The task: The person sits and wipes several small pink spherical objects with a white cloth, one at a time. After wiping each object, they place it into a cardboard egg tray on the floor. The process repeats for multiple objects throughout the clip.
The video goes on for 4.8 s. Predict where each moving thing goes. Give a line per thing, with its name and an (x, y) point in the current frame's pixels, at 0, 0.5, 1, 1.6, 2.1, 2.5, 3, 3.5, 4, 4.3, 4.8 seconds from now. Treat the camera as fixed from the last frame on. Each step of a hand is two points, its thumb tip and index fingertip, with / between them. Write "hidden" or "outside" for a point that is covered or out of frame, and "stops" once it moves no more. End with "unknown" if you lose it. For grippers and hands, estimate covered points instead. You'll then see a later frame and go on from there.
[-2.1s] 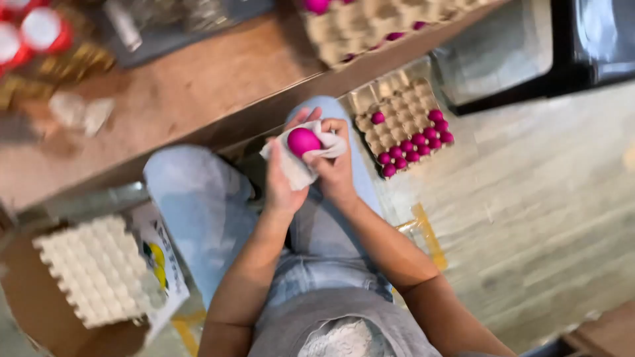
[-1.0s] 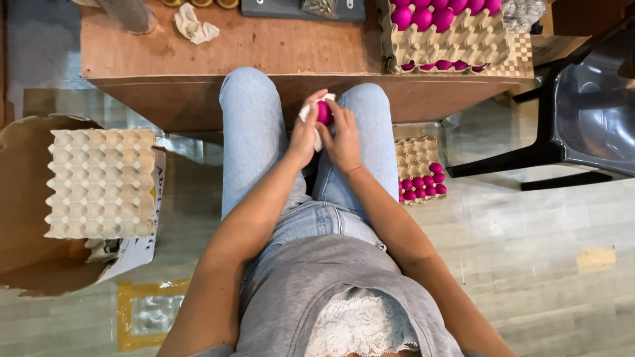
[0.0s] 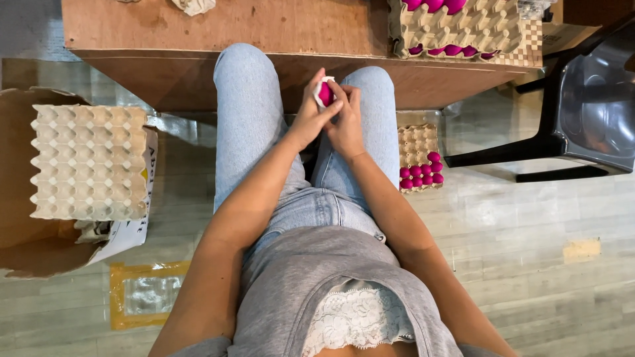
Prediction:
white cloth: (320, 87) (304, 90) (301, 88) (338, 111) (330, 101) (318, 87) (309, 75) (326, 97) (321, 101) (328, 95) (323, 99)
pink egg: (325, 94) (322, 99) (319, 94) (325, 105) (325, 98) (312, 84) stops
left hand: (343, 103)/(322, 68) (316, 84)/(326, 89) (318, 82)/(326, 83) (322, 89)/(332, 87) (322, 84)/(321, 74) (316, 95)/(313, 68) (307, 86)/(307, 75) (323, 96)/(303, 81) (314, 104)/(316, 72) (324, 107)/(326, 71) (323, 105)/(319, 71)
right hand: (320, 112)/(330, 81) (314, 110)/(325, 83) (311, 106)/(324, 84) (345, 80)/(327, 78) (336, 76)/(309, 84) (331, 66)/(315, 85) (309, 93)/(302, 66) (335, 76)/(326, 92) (323, 81)/(312, 75) (330, 75)/(319, 83) (325, 80)/(315, 77)

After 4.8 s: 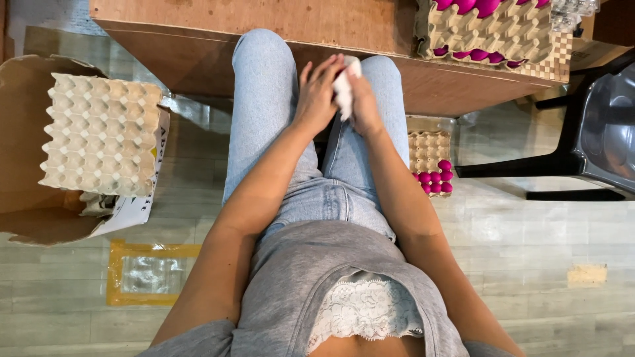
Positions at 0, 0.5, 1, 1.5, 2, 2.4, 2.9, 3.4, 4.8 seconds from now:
white cloth: (344, 89) (342, 86) (359, 93) (357, 83) (340, 90) (356, 95) (358, 93) (469, 53) hidden
pink egg: (336, 76) (336, 75) (349, 78) (347, 78) (331, 73) (353, 71) (355, 75) (484, 25) hidden
left hand: (343, 95)/(344, 60) (329, 87)/(336, 69) (357, 90)/(350, 65) (349, 87)/(353, 62) (342, 70)/(336, 68) (353, 85)/(354, 53) (352, 91)/(358, 55) (348, 84)/(353, 70) (354, 76)/(357, 69)
right hand: (349, 69)/(339, 66) (335, 82)/(340, 64) (366, 66)/(347, 70) (359, 74)/(353, 66) (331, 94)/(338, 60) (357, 65)/(352, 59) (345, 76)/(344, 67) (498, 24)/(485, 22) unknown

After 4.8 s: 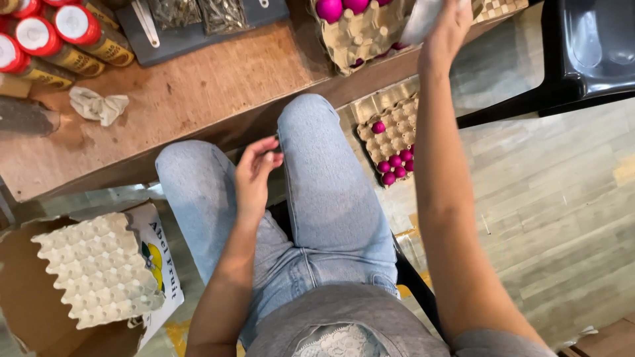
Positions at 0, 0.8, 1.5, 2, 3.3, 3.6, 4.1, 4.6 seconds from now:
white cloth: hidden (391, 121) (399, 182) (444, 118) hidden (439, 119) (424, 132) (362, 112)
pink egg: (434, 126) (434, 126) (434, 126) (434, 126) hidden (435, 117) (427, 121) (355, 134)
left hand: (273, 153)/(274, 141) (392, 108)/(397, 94) (404, 147)/(402, 135) (420, 146)/(416, 138) (429, 147)/(425, 142) (421, 157)/(416, 149) (428, 113)/(421, 103) (346, 117)/(351, 123)

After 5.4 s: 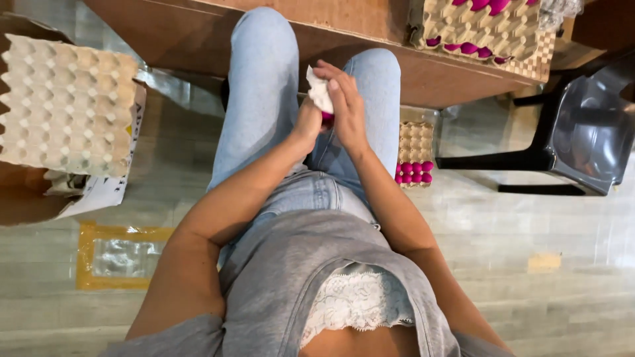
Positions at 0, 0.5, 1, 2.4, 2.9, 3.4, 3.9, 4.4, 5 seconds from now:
white cloth: (319, 91) (319, 83) (323, 93) (336, 84) (345, 84) (354, 83) (345, 80) stops
pink egg: (326, 115) (321, 97) hidden hidden (334, 97) (342, 88) (338, 88) (335, 88) (332, 90)
left hand: (321, 85)/(332, 92) (317, 78)/(326, 93) (324, 82)/(329, 80) (332, 105)/(338, 47) (328, 105)/(341, 54) (346, 100)/(349, 62) (323, 105)/(338, 74) (335, 103)/(347, 66) (331, 103)/(341, 51)
right hand: (333, 85)/(314, 75) (333, 80)/(318, 68) (330, 85)/(322, 65) (325, 81)/(326, 71) (346, 67)/(330, 69) (358, 66)/(339, 73) (343, 69)/(326, 85) (351, 65)/(334, 81) (342, 64)/(332, 61)

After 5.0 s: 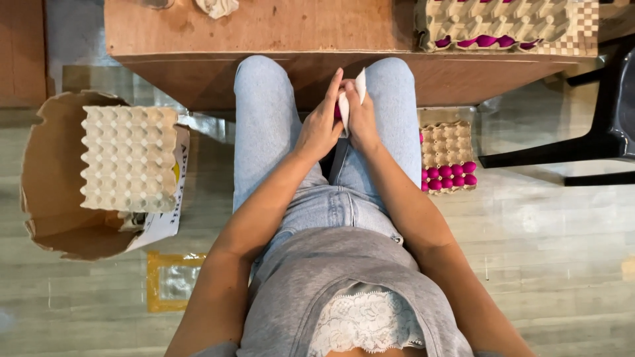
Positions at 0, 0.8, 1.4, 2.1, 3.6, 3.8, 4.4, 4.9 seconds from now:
white cloth: (350, 97) (357, 91) (353, 107) (356, 100) (337, 106) (329, 106) (348, 101) (350, 118)
pink egg: (337, 110) (343, 112) (346, 115) (350, 117) hidden hidden (336, 101) (343, 98)
left hand: (339, 122)/(338, 74) (341, 123)/(345, 79) (340, 128)/(348, 87) (356, 129)/(358, 100) (327, 122)/(329, 95) (322, 119)/(328, 103) (336, 116)/(337, 86) (349, 107)/(346, 80)
right hand: (343, 84)/(334, 83) (353, 87)/(343, 80) (343, 80)/(335, 75) (348, 93)/(336, 88) (332, 102)/(332, 80) (338, 109)/(334, 81) (348, 102)/(343, 87) (355, 85)/(340, 82)

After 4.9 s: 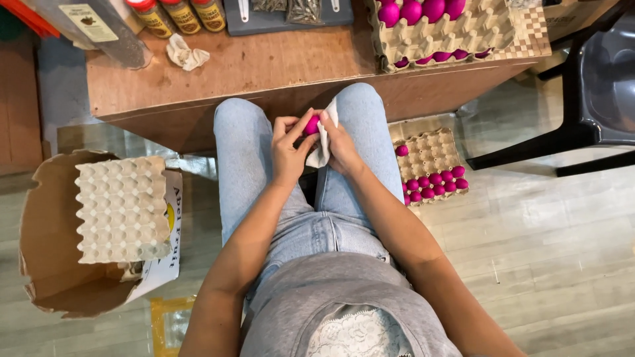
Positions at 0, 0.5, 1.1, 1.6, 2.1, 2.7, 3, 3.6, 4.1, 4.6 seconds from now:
white cloth: (322, 142) (371, 102) hidden hidden (471, 71) (410, 193) (401, 200) (451, 169) (447, 161) (447, 162)
pink egg: (312, 125) (372, 77) hidden hidden hidden hidden hidden hidden hidden hidden
left hand: (319, 132)/(310, 109) (331, 82)/(344, 84) (401, 93)/(404, 92) (401, 90)/(406, 89) (402, 93)/(405, 92) (413, 96)/(410, 96) (407, 104)/(403, 105) (404, 108)/(399, 110) stops
right hand: (322, 111)/(308, 110) (379, 75)/(372, 68) unknown

